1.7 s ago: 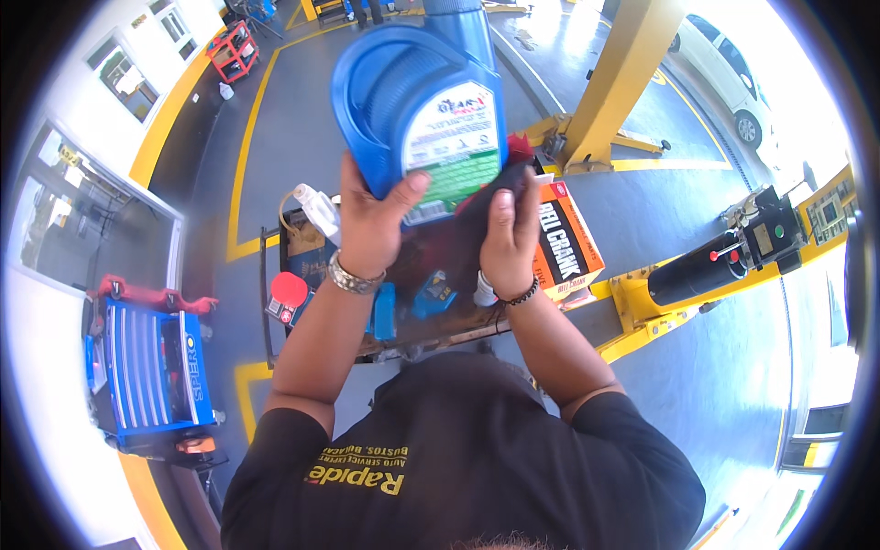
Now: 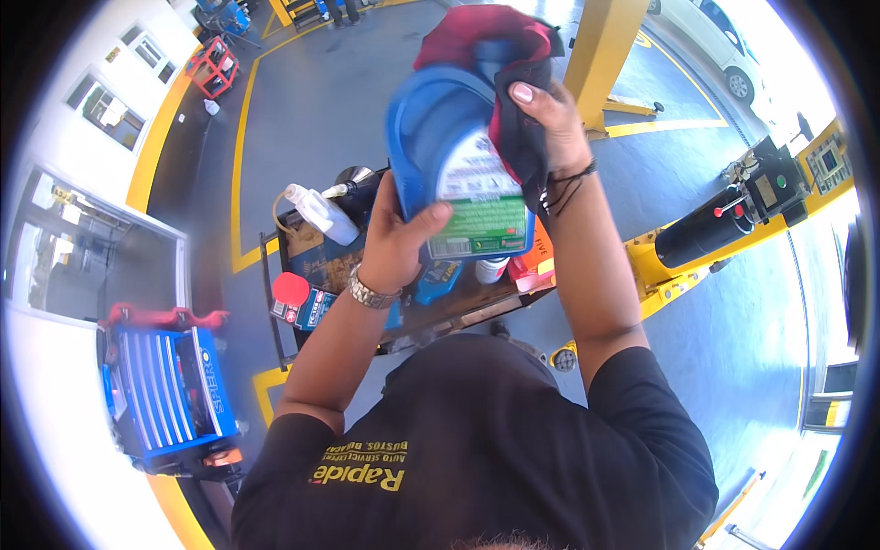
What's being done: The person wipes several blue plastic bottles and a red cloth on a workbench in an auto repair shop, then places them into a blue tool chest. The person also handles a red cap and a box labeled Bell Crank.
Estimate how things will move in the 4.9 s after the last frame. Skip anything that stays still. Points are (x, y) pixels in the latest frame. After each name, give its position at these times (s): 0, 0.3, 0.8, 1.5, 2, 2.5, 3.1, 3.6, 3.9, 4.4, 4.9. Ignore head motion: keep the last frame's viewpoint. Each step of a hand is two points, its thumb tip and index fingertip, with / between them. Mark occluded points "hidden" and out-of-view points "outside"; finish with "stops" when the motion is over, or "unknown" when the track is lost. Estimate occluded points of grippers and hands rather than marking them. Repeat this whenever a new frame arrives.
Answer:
blue gear oil bottle: (458, 162) (395, 107) (409, 155) (431, 179) (398, 176) (399, 197) (352, 229) (336, 290) (332, 349) (294, 391) (297, 332)
red and black cloth: (506, 76) (463, 151) (451, 254) (467, 126) (463, 148) (365, 116) (327, 176) (312, 249) (290, 340) (277, 393) (228, 307)
left hand: (445, 204)/(421, 163) (408, 158)/(379, 147) (369, 182)/(399, 115) (445, 212)/(416, 168) (408, 203)/(374, 181) (402, 214)/(354, 200) (372, 249)/(321, 243) (361, 295)/(310, 295) (344, 363)/(299, 340) (315, 400)/(277, 371) (317, 356)/(277, 347)
right hand: (514, 92)/(494, 73) (457, 135)/(475, 122) (433, 169)/(391, 184) (444, 149)/(465, 97) (441, 157)/(453, 127) (357, 124)/(364, 99) (312, 185)/(311, 150) (307, 260)/(307, 229) (304, 337)/(274, 317) (296, 391)/(259, 380) (211, 326)/(222, 281)

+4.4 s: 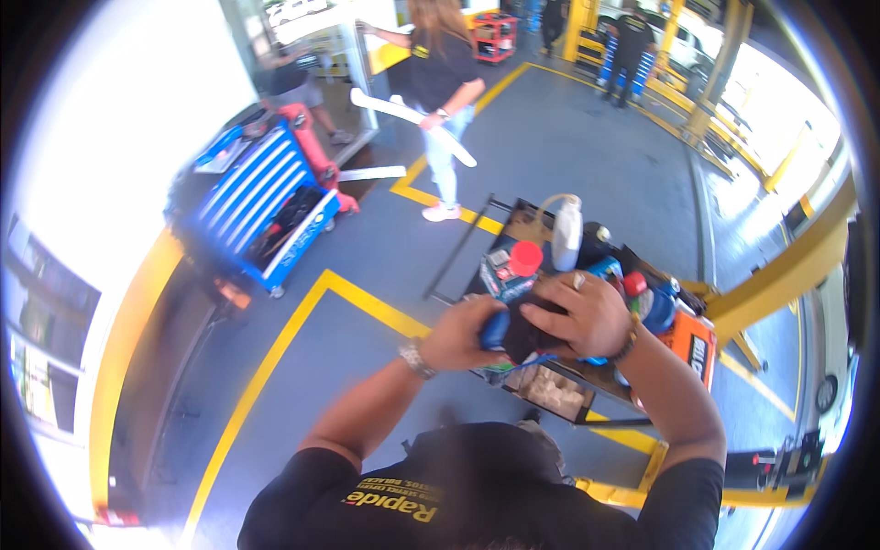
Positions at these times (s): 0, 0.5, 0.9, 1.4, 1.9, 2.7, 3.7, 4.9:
blue gear oil bottle: (498, 333) (536, 297) (546, 307) (593, 274) (601, 294) (611, 355) (546, 247) (502, 325)
red and black cloth: (529, 324) (593, 243) (612, 258) (658, 288) (651, 257) (639, 292) (621, 327) (662, 298)
left hand: (507, 354)/(503, 307) (527, 326)/(508, 291) (555, 322)/(536, 285) (585, 297)/(566, 254) (593, 320)/(580, 282) (584, 324)/(608, 308) (524, 211)/(510, 201) (480, 308)/(469, 298)
right hand: (540, 337)/(538, 304) (581, 239)/(592, 222) (578, 293)/(574, 274) (680, 285)/(668, 257) (648, 261)/(643, 239) (672, 292)/(644, 266) (645, 319)/(628, 318) (659, 306)/(666, 312)

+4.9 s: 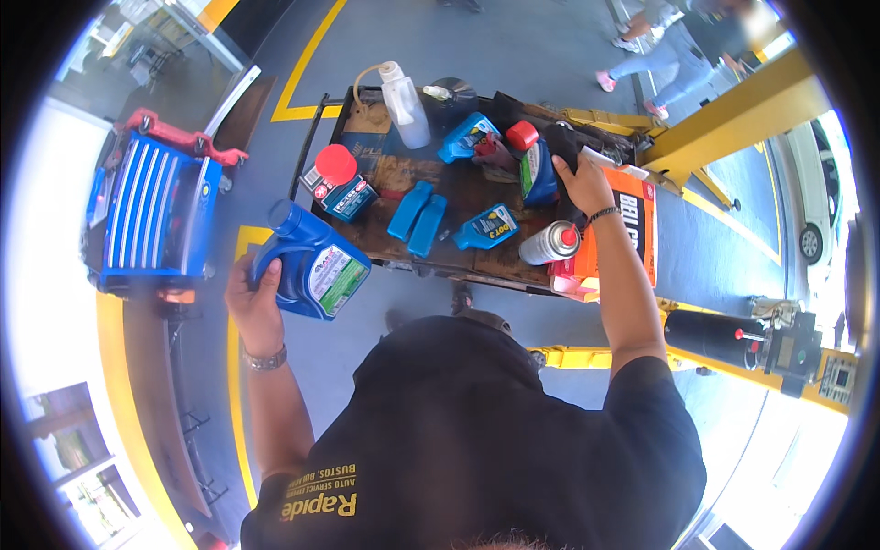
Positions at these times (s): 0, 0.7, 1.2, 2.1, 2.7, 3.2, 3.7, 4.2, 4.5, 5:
blue gear oil bottle: (311, 264) (318, 279) (316, 274) (323, 275) (308, 287) (310, 279) (329, 263) (334, 263) (343, 255) (348, 240)
red and black cloth: (562, 147) (565, 141) (565, 172) (627, 209) (554, 190) hidden hidden hidden (528, 193) (538, 188)
left hand: (272, 261)/(264, 252) (298, 285)/(286, 282) (295, 284)/(283, 277) (300, 281)/(289, 274) (287, 300)/(277, 291) (284, 281)/(276, 272) (304, 267)/(298, 251) (309, 265)/(306, 247) (317, 266)/(309, 255) (318, 253)/(315, 244)
right hand: (558, 159)/(575, 164) (563, 151)/(581, 155) (559, 182)/(579, 185) (649, 171)/(638, 178) (569, 190)/(585, 173) (546, 189)/(548, 191) (544, 183)/(545, 185) (541, 190)/(548, 193) (536, 192)/(558, 200) (543, 204)/(562, 202)

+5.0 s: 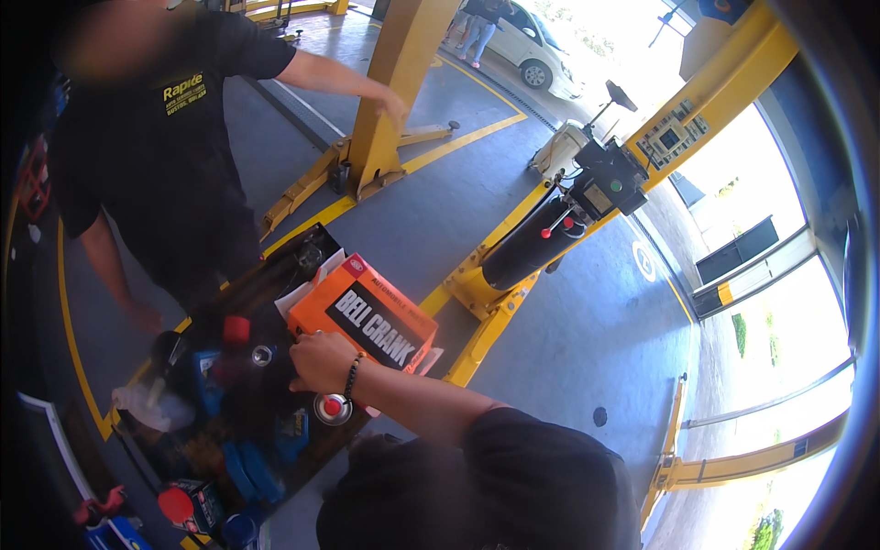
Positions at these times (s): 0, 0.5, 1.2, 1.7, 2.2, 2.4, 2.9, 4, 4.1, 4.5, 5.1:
blue gear oil bottle: (242, 532) (242, 531) (242, 532) (247, 538) (251, 542) (250, 539) (254, 537) hidden hidden outside outside
red and black cloth: (280, 381) (280, 384) (282, 390) (281, 389) (289, 376) (286, 345) (357, 280) (254, 542) (258, 546) outside outside
right hand: (295, 389)/(306, 364) (298, 388)/(302, 366) (299, 381)/(290, 360) (297, 379)/(284, 366) (309, 373)/(300, 360) (319, 346)/(304, 333) (321, 294)/(315, 268) (266, 530)/(236, 514) (266, 536)/(238, 520) (266, 544)/(247, 535) outside

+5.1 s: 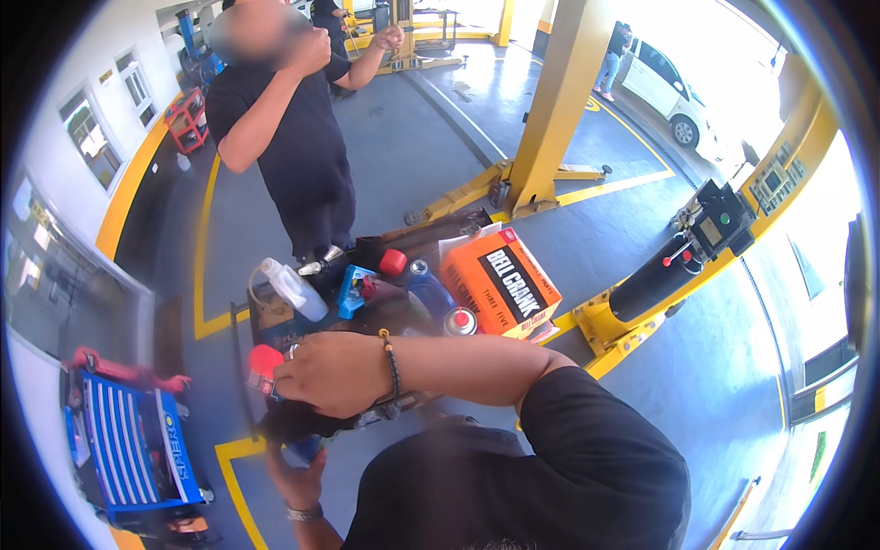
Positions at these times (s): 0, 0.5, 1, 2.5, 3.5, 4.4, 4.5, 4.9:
blue gear oil bottle: (303, 450) (307, 454) (313, 459) (271, 411) (284, 365) (273, 335) (264, 320) (269, 322)
red and black cloth: (296, 419) (290, 461) (268, 375) (280, 395) (299, 345) (304, 323) (298, 359) (336, 340)
left hand: (324, 452)/(278, 426) (327, 458)/(293, 441) (322, 464)/(277, 454) (317, 457)/(286, 431) (337, 426)/(313, 402) (329, 394)/(300, 368) (314, 390)/(284, 362) (285, 424)/(259, 363)
right hand: (313, 405)/(294, 391) (293, 443)/(283, 429) (260, 482)/(252, 447) (248, 374)/(261, 343) (286, 319)/(301, 299) (296, 291)/(301, 272) (294, 333)/(300, 297) (321, 339)/(318, 281)

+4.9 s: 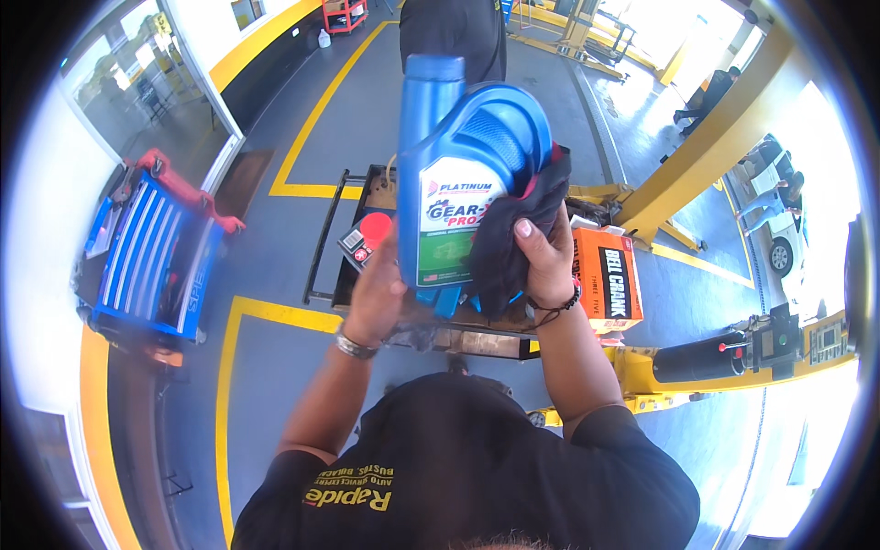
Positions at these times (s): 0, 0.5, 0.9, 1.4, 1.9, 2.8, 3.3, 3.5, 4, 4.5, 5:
blue gear oil bottle: (461, 186) (472, 219) (491, 199) (452, 275) (477, 239) (388, 283) (272, 342) (271, 365) (256, 408) (155, 386) (92, 307)
red and black cloth: (517, 234) (515, 265) (499, 261) (472, 337) (547, 263) (442, 318) (612, 233) (564, 252) (629, 208) (356, 182) (191, 224)
left hand: (414, 286)/(411, 220) (467, 163)/(456, 143) (497, 181)/(465, 154) (450, 198)/(466, 193) (483, 245)/(467, 216) (353, 279)/(342, 269) (248, 347)/(231, 340) (249, 373)/(231, 372) (241, 415)/(232, 419) (147, 394)/(141, 392) (81, 312)/(77, 309)
right hand: (515, 224)/(522, 179) (513, 266)/(521, 223) (533, 235)/(485, 211) (484, 264)/(429, 280) (519, 282)/(564, 217) (436, 337)/(427, 273) (601, 230)/(611, 216) (564, 249)/(571, 235) (617, 201)/(625, 193) (357, 178)/(386, 175) (188, 221)/(195, 216)

